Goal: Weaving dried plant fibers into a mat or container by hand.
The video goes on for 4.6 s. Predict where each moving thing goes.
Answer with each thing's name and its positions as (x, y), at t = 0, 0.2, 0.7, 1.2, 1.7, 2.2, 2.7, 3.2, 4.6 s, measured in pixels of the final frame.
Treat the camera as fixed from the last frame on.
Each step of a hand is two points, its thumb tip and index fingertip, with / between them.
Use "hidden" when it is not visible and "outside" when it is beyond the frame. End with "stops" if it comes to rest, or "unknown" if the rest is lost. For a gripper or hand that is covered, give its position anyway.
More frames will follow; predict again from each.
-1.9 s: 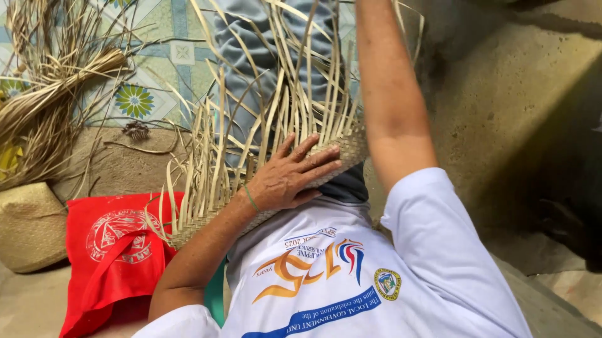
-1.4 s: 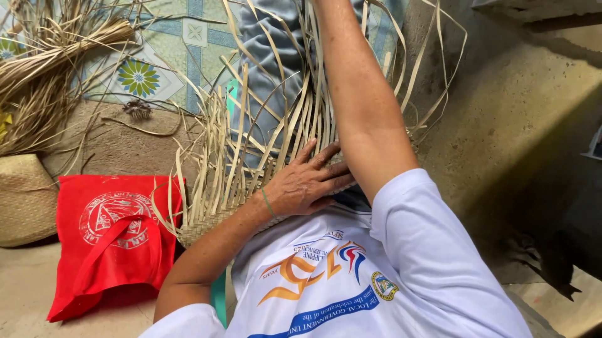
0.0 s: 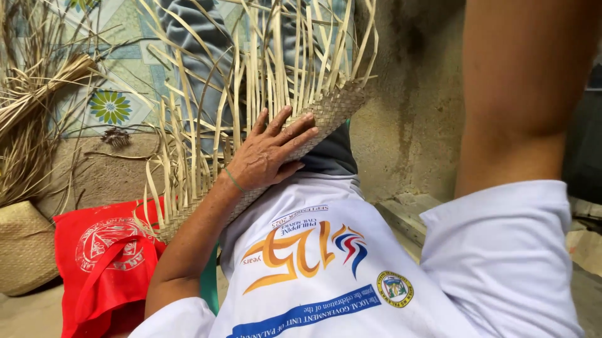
partly woven straw basket: (263, 152) (262, 154) (274, 142) (273, 144) (273, 144) (279, 146) (283, 148) stops
left hand: (300, 163)/(316, 129) (298, 165)/(317, 131) (299, 159)/(317, 126) (301, 158)/(319, 125) (310, 166)/(312, 126) (322, 82)/(322, 74) (326, 93)/(324, 95) (324, 97)/(326, 94) (315, 92)/(320, 91)
right hand: (376, 14)/(376, 10) (377, 57)/(375, 53) (365, 80)/(358, 82) (333, 89)/(342, 87) (348, 80)/(339, 97) (347, 87)/(343, 107) (344, 85)/(337, 104) (342, 82)/(335, 101) (345, 99)/(334, 81)

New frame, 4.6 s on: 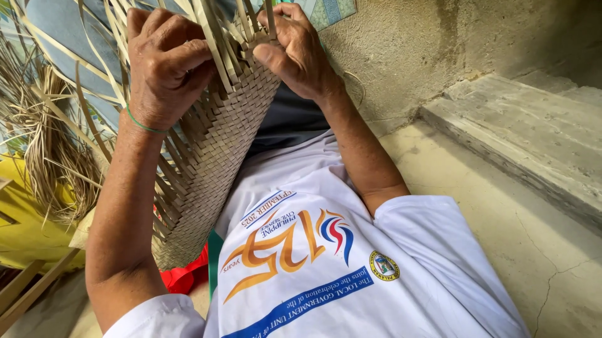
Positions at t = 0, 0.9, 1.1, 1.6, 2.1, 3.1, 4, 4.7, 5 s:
partly woven straw basket: (214, 141) (212, 141) (213, 141) (212, 140) (211, 139) (210, 140) (202, 147) (210, 142) (205, 147)
left hand: (227, 53)/(228, 52) (233, 59)/(242, 47) (228, 62)/(228, 54) (235, 55)/(232, 58) (225, 64)/(221, 63) (224, 68)/(228, 51) (201, 73)/(201, 63) (195, 54)/(204, 55) (208, 65)/(225, 43)
right hand: (263, 50)/(253, 22) (258, 76)/(250, 42) (258, 84)/(250, 34) (244, 92)/(244, 35) (251, 88)/(252, 51) (261, 76)/(248, 32) (267, 85)/(261, 55) (291, 76)/(276, 7) (279, 85)/(258, 8)

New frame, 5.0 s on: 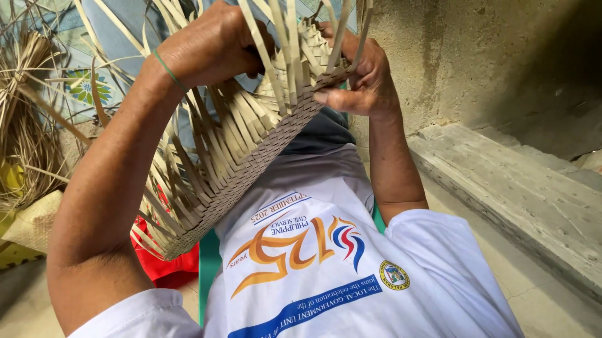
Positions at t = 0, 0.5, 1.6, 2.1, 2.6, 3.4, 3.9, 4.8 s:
partly woven straw basket: (245, 146) (243, 136) (243, 139) (242, 138) (242, 137) (248, 134) stops
left hand: (256, 70)/(277, 52) (252, 65)/(264, 63) (246, 80)/(258, 71) (245, 69)/(249, 68) (237, 79)/(232, 82) (271, 124)/(291, 84) (254, 108)/(280, 48) (261, 103)/(278, 74)
right hand: (323, 97)/(325, 28) (314, 93)/(304, 46) (311, 105)/(298, 67) (308, 103)/(292, 55) (312, 100)/(295, 55) (312, 95)/(304, 61) (330, 73)/(321, 23) (313, 97)/(329, 101)

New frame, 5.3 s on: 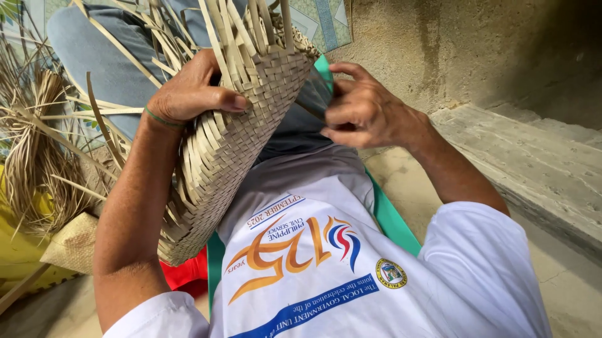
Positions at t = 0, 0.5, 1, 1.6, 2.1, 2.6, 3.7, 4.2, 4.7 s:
partly woven straw basket: (230, 139) (235, 143) (235, 142) (240, 144) (244, 145) (244, 147) (243, 150) (242, 149) (247, 144)
left hand: (239, 104)/(255, 75) (265, 107)/(260, 94) (267, 97)/(250, 85) (269, 111)/(268, 92) (284, 132)/(264, 83) (281, 128)/(269, 65) (282, 133)/(260, 53) (291, 113)/(281, 100) (283, 81)/(275, 82)
right hand: (326, 130)/(345, 135) (382, 146)/(378, 155) (421, 154)/(415, 118) (312, 100)/(312, 95) (318, 101)/(327, 111) (315, 123)/(320, 124) (318, 112)/(318, 116) (283, 104)/(287, 113) outside

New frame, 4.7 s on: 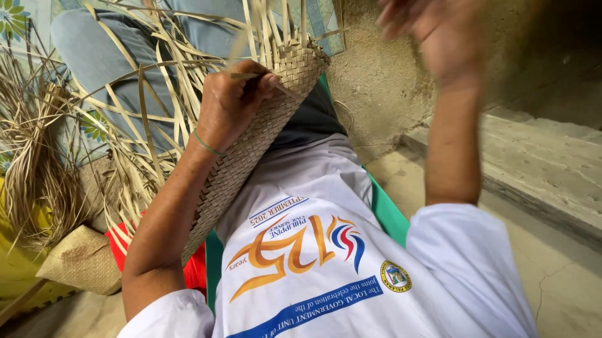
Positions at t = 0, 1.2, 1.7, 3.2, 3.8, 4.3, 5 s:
partly woven straw basket: (240, 141) (231, 144) (229, 151) (246, 162) (234, 144) (232, 149) (226, 147)
left hand: (275, 77)/(267, 78) (235, 118)/(234, 109) (236, 105)/(230, 99) (253, 76)/(253, 70) (245, 88)/(224, 78) (245, 83)/(232, 80) (238, 79)/(226, 71)
right hand: outside (298, 106)/(290, 75) (296, 119)/(276, 66) (333, 87)/(311, 54) (303, 116)/(287, 79) (285, 126)/(274, 76) (280, 121)/(273, 77)

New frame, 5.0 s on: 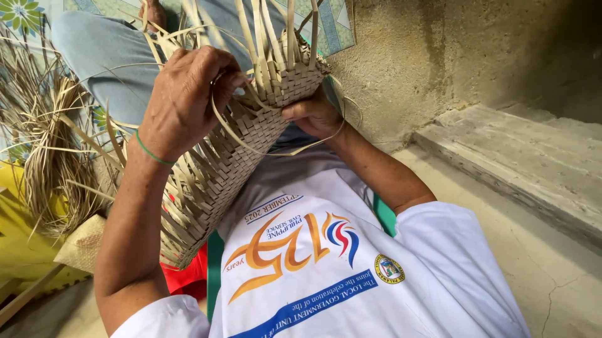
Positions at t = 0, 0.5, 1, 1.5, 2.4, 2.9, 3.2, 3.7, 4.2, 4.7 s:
partly woven straw basket: (230, 146) (225, 147) (228, 151) (226, 149) (225, 136) (233, 130) (229, 129) (228, 132) stops
left hand: (243, 77)/(232, 69) (241, 86)/(230, 87) (240, 83)/(242, 80) (241, 83)/(238, 81) (261, 135)/(255, 84) (264, 126)/(264, 68) (267, 124)/(284, 74) (271, 126)/(287, 71) (308, 124)/(291, 80) (295, 109)/(297, 95)
right hand: (286, 120)/(279, 75) (286, 124)/(280, 79) (283, 133)/(273, 70) (285, 135)/(278, 80) (280, 95)/(268, 59) (312, 97)/(309, 96) (320, 98)/(317, 101) (385, 140)/(380, 145) (336, 278)/(344, 272) (324, 35)/(331, 14)

